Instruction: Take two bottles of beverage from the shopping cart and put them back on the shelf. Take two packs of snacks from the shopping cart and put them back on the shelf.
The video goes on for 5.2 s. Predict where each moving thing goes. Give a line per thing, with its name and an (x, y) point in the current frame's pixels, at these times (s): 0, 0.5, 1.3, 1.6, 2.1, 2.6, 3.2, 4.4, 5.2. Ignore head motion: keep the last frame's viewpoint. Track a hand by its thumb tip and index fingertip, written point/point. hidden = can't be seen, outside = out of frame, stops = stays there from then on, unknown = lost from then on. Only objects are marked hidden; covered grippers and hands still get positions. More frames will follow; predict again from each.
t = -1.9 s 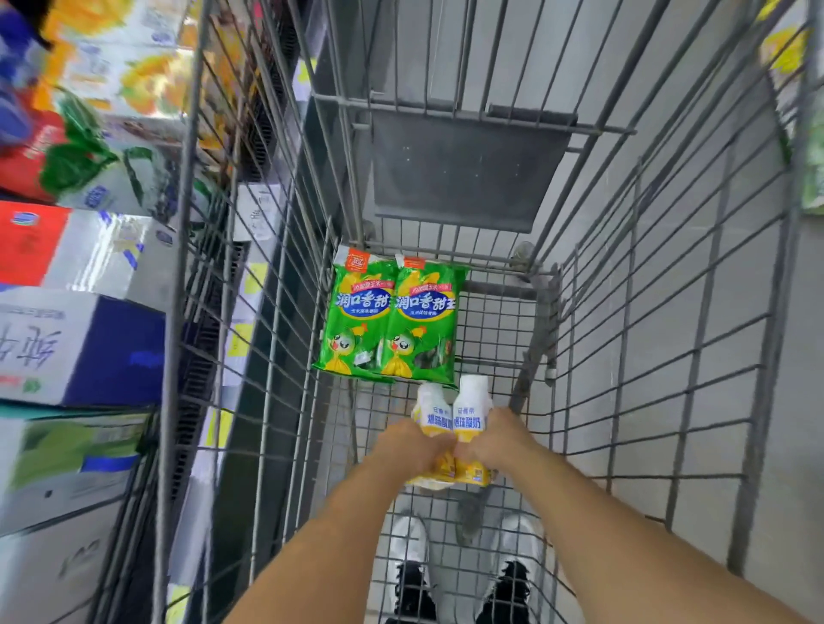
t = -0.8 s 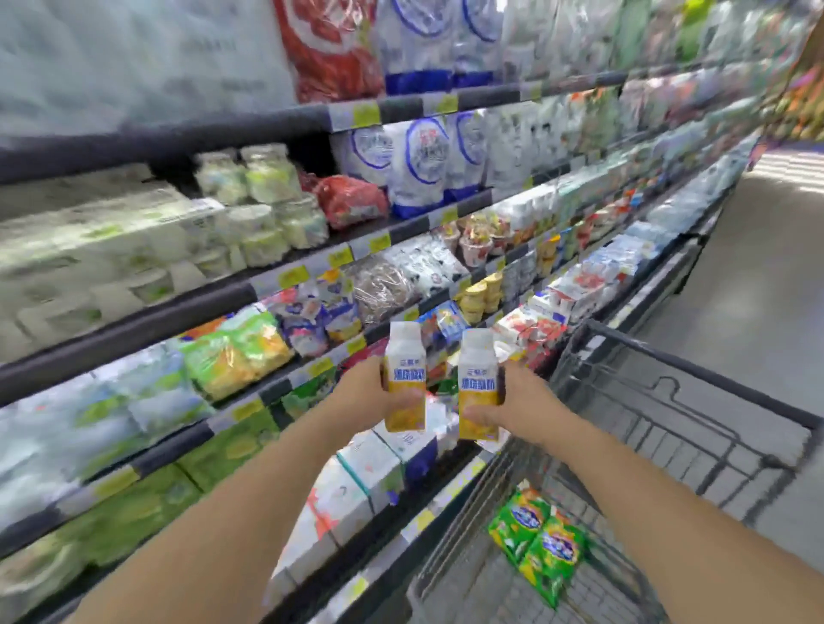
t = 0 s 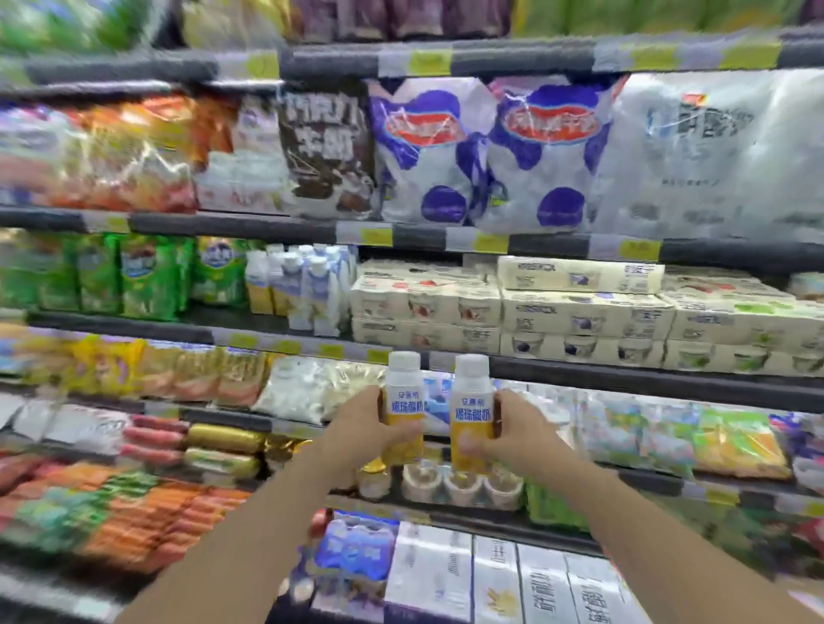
white and yellow yogurt bottle: (404, 407) (214, 357) (227, 290) (241, 295) (244, 291) (246, 290) (246, 291) hidden hidden
white and yellow yogurt bottle: (471, 412) (259, 350) (253, 295) (258, 297) (262, 295) (258, 292) (262, 294) hidden hidden
left hand: (421, 423)/(403, 408) (227, 370)/(216, 357) (236, 303)/(229, 290) (246, 305)/(241, 292) (248, 305)/(241, 290) (247, 305)/(242, 291) (244, 311)/(240, 296) (571, 584)/(606, 507) outside
right hand: (462, 449)/(476, 418) (248, 380)/(261, 354) (244, 314)/(260, 299) (253, 312)/(263, 297) (245, 300)/(271, 303) (249, 301)/(259, 310) (246, 304)/(269, 315) outside unknown

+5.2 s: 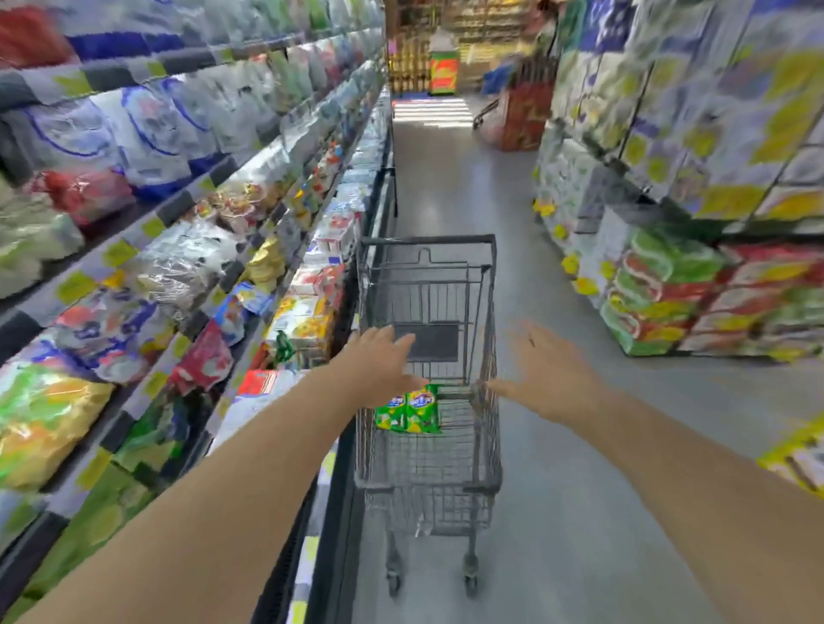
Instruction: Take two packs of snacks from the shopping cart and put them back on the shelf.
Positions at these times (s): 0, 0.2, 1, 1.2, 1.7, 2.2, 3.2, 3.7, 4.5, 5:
green corn sausage pack: (390, 412) (390, 412) (390, 412) (390, 412) (390, 414) (393, 418) (412, 419) (394, 357) (226, 333) hidden
green corn sausage pack: (422, 409) (422, 409) (422, 409) (422, 409) (423, 409) (428, 411) (442, 409) (447, 329) (342, 267) outside
left hand: (424, 378)/(411, 328) (449, 351)/(437, 313) (424, 389)/(412, 375) (413, 404)/(401, 392) (408, 414)/(391, 397) (409, 423)/(392, 404) (419, 405)/(408, 409) (406, 339)/(393, 344) (266, 305)/(251, 308) unknown
right hand: (487, 381)/(510, 335) (498, 354)/(520, 317) (447, 377)/(457, 370) (444, 397)/(446, 388) (421, 410)/(436, 408) (428, 412)/(442, 414) (431, 407)/(444, 408) (438, 331)/(447, 327) (338, 271)/(338, 261) outside

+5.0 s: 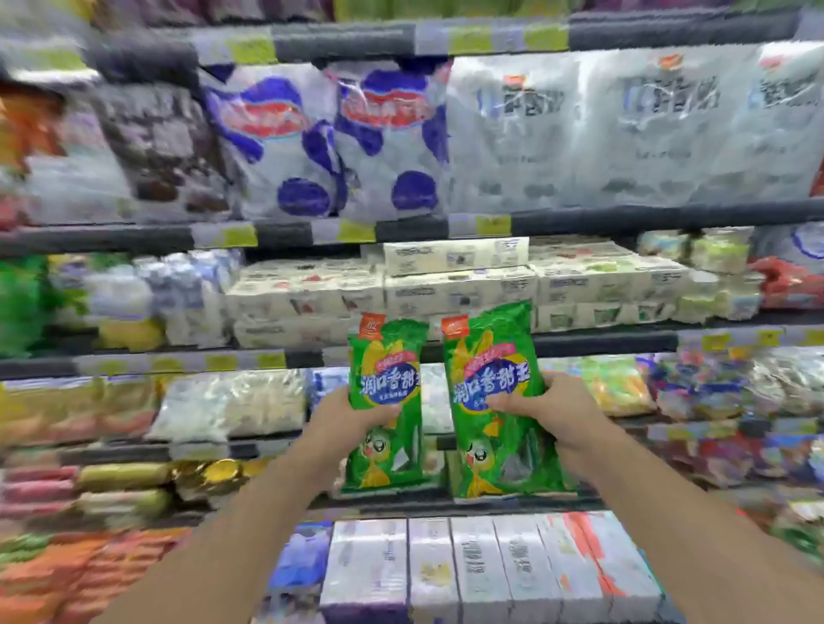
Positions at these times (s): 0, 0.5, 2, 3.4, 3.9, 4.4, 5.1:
green corn sausage pack: (388, 401) outside (1, 309) hidden hidden hidden hidden
green corn sausage pack: (500, 400) (141, 394) (29, 345) (30, 311) stops
left hand: (400, 412)/(393, 404) (24, 431)/(15, 424) (28, 310)/(34, 306) (4, 343)/outside (24, 337)/outside (26, 362)/outside (23, 353)/(2, 345)
right hand: (480, 411)/(494, 394) (90, 412)/(140, 389) outside/(44, 333) (5, 304)/(45, 292) (34, 334)/(60, 325) (43, 331)/(67, 320) (137, 340)/(163, 340)

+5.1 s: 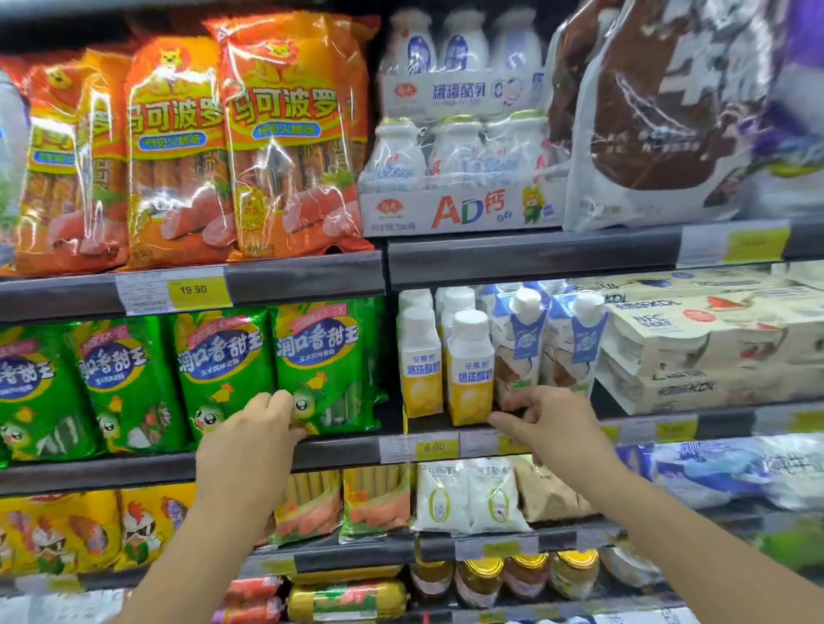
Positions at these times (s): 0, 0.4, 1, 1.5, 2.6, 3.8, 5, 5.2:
left hand: (302, 433)/(280, 426) (367, 426)/(354, 423) (440, 405)/(409, 374) (430, 406)/(406, 386) (549, 352)/(499, 297) (516, 407)/(496, 350) (466, 404)/(443, 412) (420, 393)/(382, 377)
right hand: (488, 409)/(504, 403) (481, 403)/(490, 400) (460, 405)/(497, 423) (530, 409)/(548, 411) (555, 392)/(579, 404) (558, 390)/(589, 399) (503, 406)/(505, 407) (558, 387)/(577, 388)

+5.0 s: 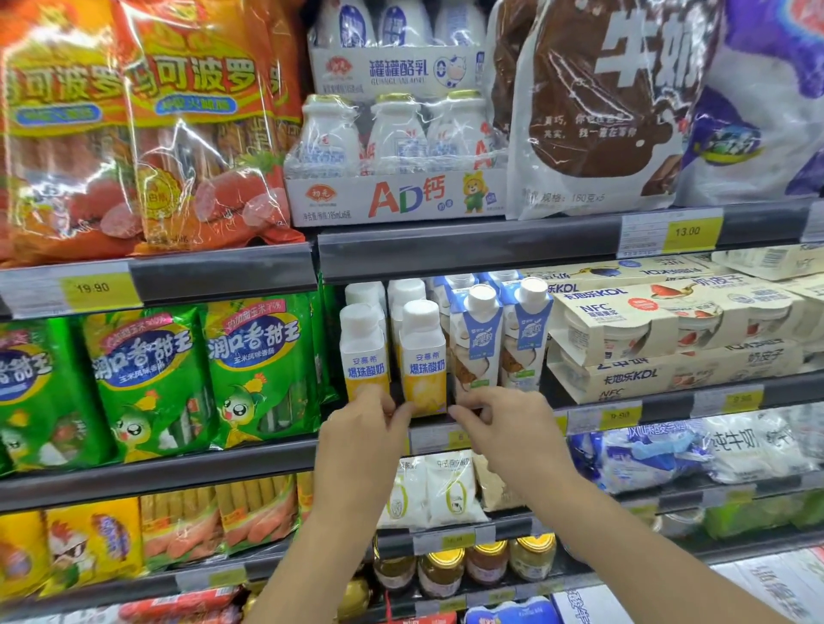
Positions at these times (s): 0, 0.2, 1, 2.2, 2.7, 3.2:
left hand: (414, 401)/(391, 411) (366, 392)/(326, 377) (390, 387)/(358, 374) (426, 398)/(347, 376) (439, 401)/(326, 343) (377, 398)/(354, 363)
right hand: (452, 402)/(455, 402) (507, 381)/(526, 380) (505, 367)/(530, 380) (484, 392)/(530, 389) (470, 394)/(538, 374) (518, 383)/(526, 396)

